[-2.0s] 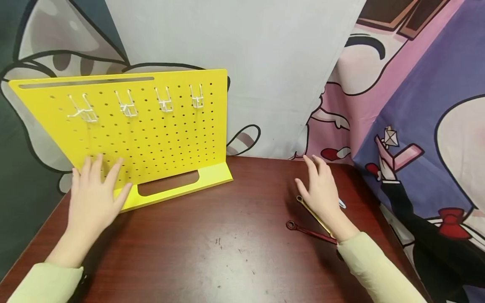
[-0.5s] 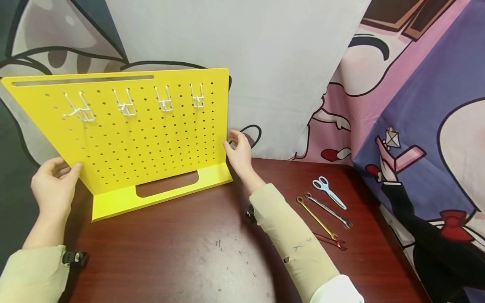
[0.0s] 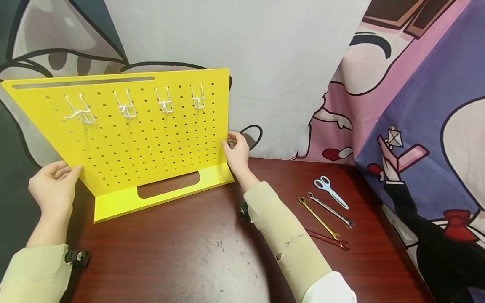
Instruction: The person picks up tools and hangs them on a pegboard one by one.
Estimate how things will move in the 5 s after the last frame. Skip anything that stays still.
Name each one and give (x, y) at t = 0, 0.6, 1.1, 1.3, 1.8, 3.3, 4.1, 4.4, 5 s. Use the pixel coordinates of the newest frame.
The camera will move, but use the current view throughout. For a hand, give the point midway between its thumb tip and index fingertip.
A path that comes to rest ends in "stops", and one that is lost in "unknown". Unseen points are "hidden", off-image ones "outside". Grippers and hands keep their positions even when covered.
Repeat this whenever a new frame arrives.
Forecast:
yellow pegboard with white hooks: (145, 137) (150, 139) (169, 139) (181, 138) (206, 137) (236, 142) stops
right hand: (224, 136) (229, 138) (243, 142) (252, 143) (273, 147) (301, 158) stops

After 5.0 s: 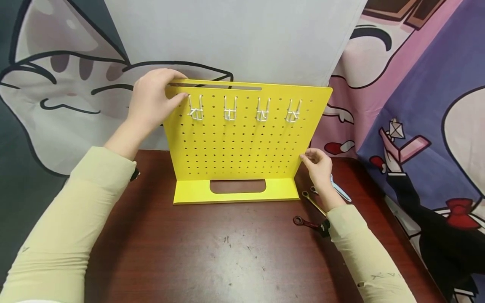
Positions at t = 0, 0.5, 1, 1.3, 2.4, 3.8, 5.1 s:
light blue scissors: (338, 189) (338, 189) (338, 189) (338, 189) (331, 182) (332, 181) (330, 163)
right hand: (303, 154) (311, 157) (327, 165) (335, 170) (337, 186) (336, 186) (332, 166)

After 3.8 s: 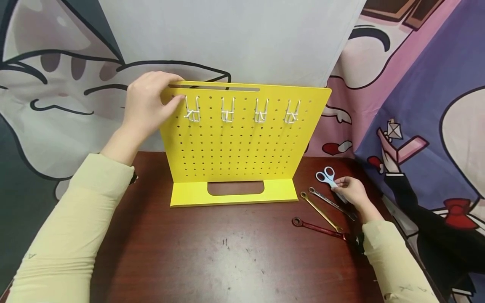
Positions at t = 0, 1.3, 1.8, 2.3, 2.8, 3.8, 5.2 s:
light blue scissors: (332, 183) (330, 165) (323, 156) (314, 144) (303, 138) (289, 132) (286, 130)
right hand: (335, 187) (330, 167) (320, 160) (311, 148) (299, 142) (286, 137) (313, 159)

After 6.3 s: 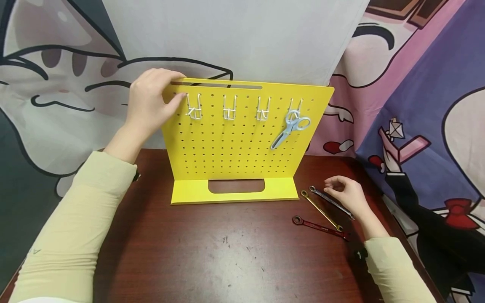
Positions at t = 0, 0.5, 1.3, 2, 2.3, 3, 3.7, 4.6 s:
silver wrench: (332, 202) (333, 202) (332, 200) (333, 201) (331, 199) (321, 185) (297, 170) (276, 152)
right hand: (326, 187) (326, 195) (324, 198) (324, 198) (325, 197) (315, 184) (292, 168) (271, 144)

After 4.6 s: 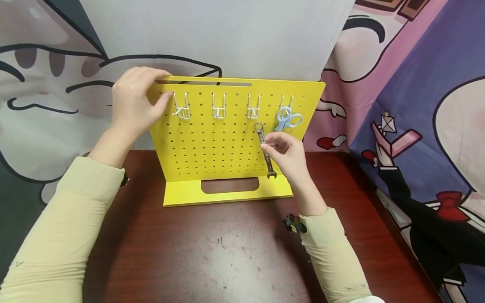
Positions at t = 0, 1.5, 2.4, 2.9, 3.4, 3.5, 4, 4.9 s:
silver wrench: (266, 151) (251, 135) stops
right hand: (263, 143) (252, 126) (261, 150) (277, 173) (295, 187) (298, 190) (307, 195) (309, 200)

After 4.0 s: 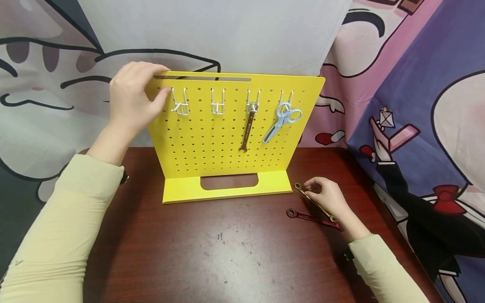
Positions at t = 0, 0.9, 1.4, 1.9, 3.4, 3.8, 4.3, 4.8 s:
gold wrench: (316, 203) (315, 203) (316, 203) (315, 202) (284, 187) (268, 183) (251, 174) (236, 164)
right hand: (306, 191) (308, 196) (308, 197) (308, 197) (278, 183) (262, 177) (246, 168) (231, 156)

